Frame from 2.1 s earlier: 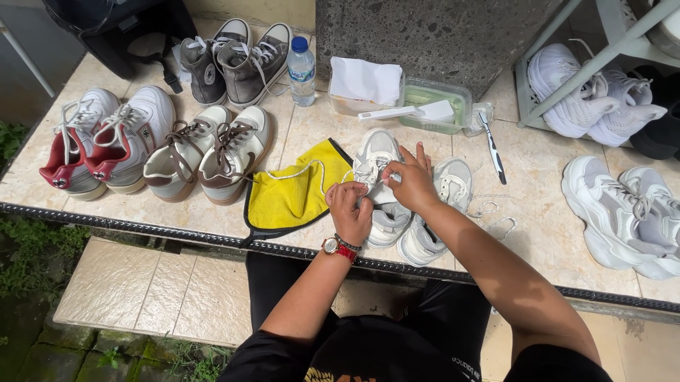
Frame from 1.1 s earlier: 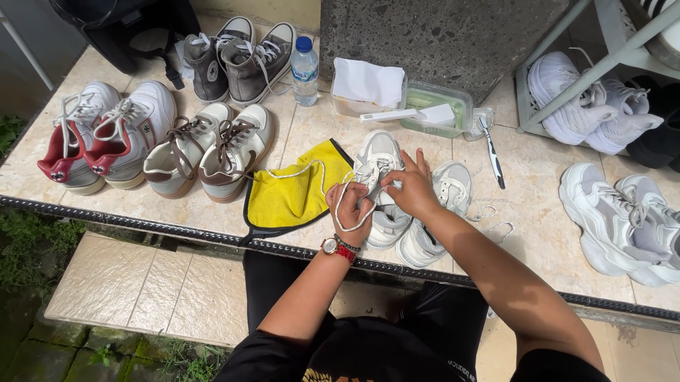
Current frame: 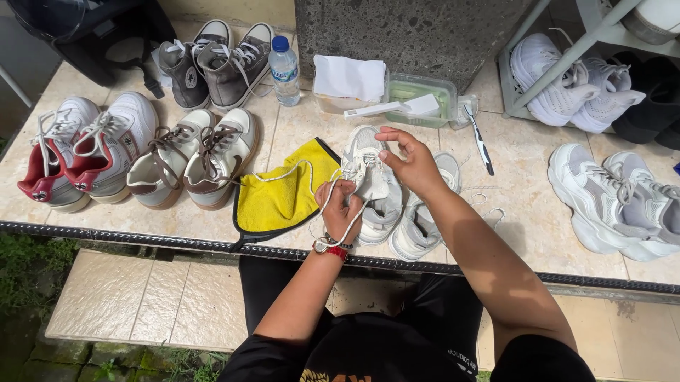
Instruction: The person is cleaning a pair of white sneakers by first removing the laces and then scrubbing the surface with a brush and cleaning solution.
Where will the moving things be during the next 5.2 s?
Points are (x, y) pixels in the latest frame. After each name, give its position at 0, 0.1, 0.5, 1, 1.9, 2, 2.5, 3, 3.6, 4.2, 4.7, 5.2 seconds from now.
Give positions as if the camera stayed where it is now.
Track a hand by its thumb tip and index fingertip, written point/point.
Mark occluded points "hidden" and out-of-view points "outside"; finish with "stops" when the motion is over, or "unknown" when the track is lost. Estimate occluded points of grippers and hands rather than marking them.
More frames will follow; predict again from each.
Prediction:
left hand: (354, 190)/(353, 193) (354, 191)/(354, 192) (353, 192)/(354, 191) (352, 192)/(353, 191) (353, 193)/(353, 191) (352, 193)/(354, 191) (353, 193)/(353, 191) (352, 193)/(353, 191) (352, 193)/(354, 191) (353, 193)/(353, 189) (353, 193)/(350, 179) (352, 193)/(350, 178)
right hand: (378, 155)/(377, 136) (382, 163)/(381, 149) (369, 175)/(369, 168) (403, 150)/(400, 149) (413, 150)/(409, 149) (421, 146)/(420, 144) (367, 180)/(365, 171) (428, 144)/(427, 149) (367, 177)/(365, 169) (398, 159)/(395, 161) (367, 176)/(366, 170) (400, 152)/(407, 157)

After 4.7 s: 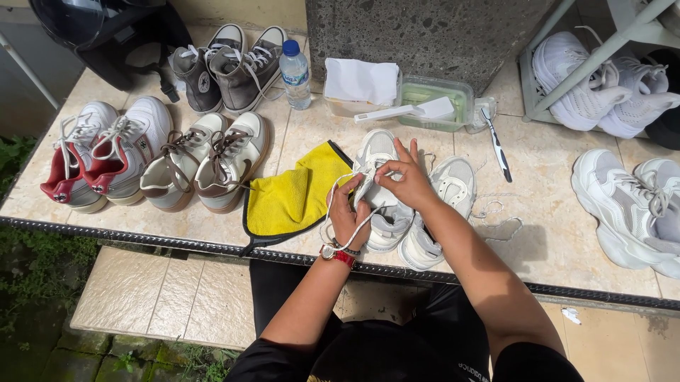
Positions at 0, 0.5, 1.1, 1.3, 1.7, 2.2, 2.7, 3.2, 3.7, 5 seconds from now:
white shoelace: (371, 172) (383, 164) (382, 167) (384, 166) (388, 167) (391, 173) (400, 171) (397, 167) stops
left hand: (361, 200)/(358, 185) (360, 200)/(358, 184) (360, 200)/(360, 187) (360, 201)/(358, 188) (395, 220)/(406, 230) (382, 238)/(386, 251) (388, 174)/(389, 164) (385, 168)/(383, 163) (375, 162)/(380, 157) (379, 160)/(372, 153)
right hand: (376, 181)/(375, 175) (411, 158)/(418, 163) (384, 183)/(389, 157) (391, 189)/(385, 155) (406, 175)/(399, 162) (403, 177)/(403, 166) (404, 176)/(405, 168) (403, 174)/(406, 167) stops

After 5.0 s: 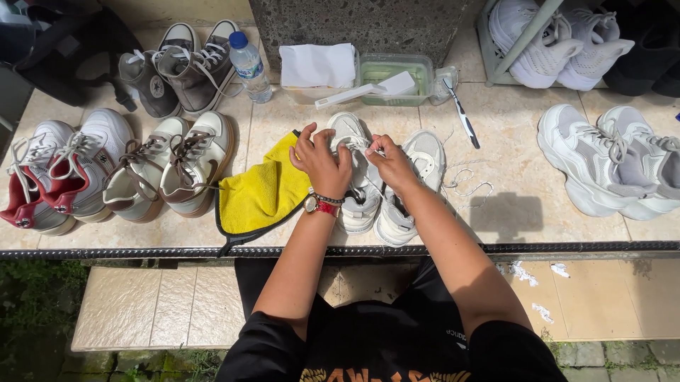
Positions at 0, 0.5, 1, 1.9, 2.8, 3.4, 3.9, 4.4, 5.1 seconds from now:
left hand: (341, 145)/(333, 138) (353, 153)/(349, 147) (327, 143)/(327, 148) (341, 144)/(337, 149) (339, 146)/(337, 148) (354, 156)/(351, 150) (333, 145)/(331, 149) (354, 156)/(350, 156) (307, 146)/(293, 142)

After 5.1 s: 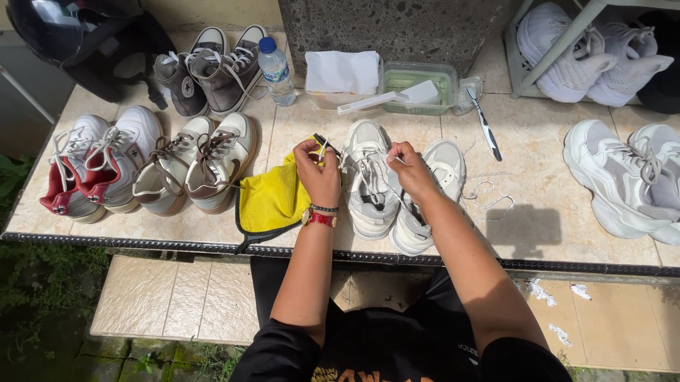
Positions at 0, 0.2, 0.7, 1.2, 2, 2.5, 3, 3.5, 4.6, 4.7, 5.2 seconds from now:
white and grey sneaker: (372, 180) (372, 180) (372, 180) (372, 180) (372, 180) (372, 180) (372, 180) (372, 180) (357, 179) stops
left hand: (327, 151)/(314, 146) (360, 162)/(350, 154) (360, 178)/(357, 166) (360, 176)/(354, 169) (373, 179)/(375, 174) (361, 159)/(364, 157) (355, 152)/(357, 154) (351, 157)/(353, 159) (367, 176)/(363, 144) stops
right hand: (390, 157)/(391, 155) (389, 158)/(389, 155) (389, 157)/(390, 154) (389, 157)/(390, 154) (389, 156)/(390, 154) (391, 157)/(391, 154) (390, 156)/(391, 154) (391, 160)/(388, 151) (373, 149)/(374, 147) (389, 140)/(390, 139) (380, 156)/(375, 140)

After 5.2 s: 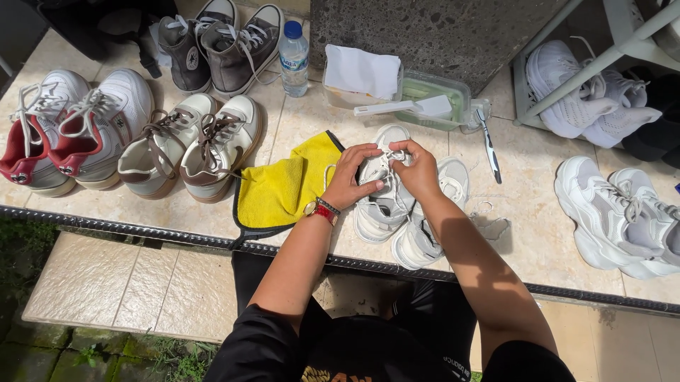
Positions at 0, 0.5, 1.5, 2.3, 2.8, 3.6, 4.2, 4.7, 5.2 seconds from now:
right hand: (393, 165)/(391, 148) (413, 147)/(415, 145) (437, 147)/(441, 147) (397, 153)/(400, 152) (382, 169)/(379, 155) (387, 161)/(392, 150) (424, 144)/(426, 143) (395, 152)/(387, 162) (386, 159)/(386, 154)

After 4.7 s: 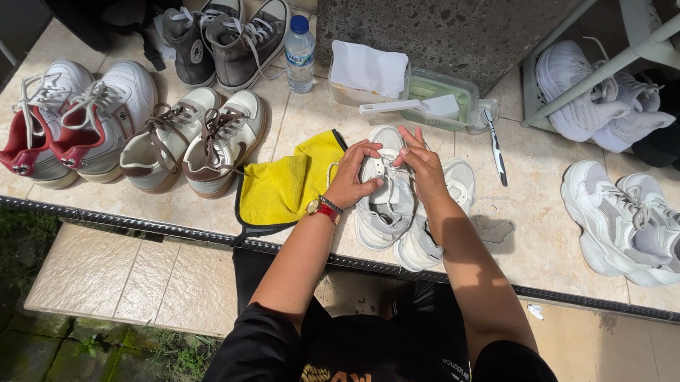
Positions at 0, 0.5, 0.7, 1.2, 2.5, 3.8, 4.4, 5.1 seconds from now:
white shoelace: (390, 163) (388, 157) (400, 151) (398, 150) (404, 142) (403, 149) (408, 149) (423, 158)
right hand: (401, 151)/(392, 161) (392, 157)/(392, 153) (425, 137)/(428, 135) (398, 157)/(402, 147) (402, 153)/(405, 148) (399, 150)/(408, 144) (399, 152)/(404, 151) (429, 137)/(434, 140)

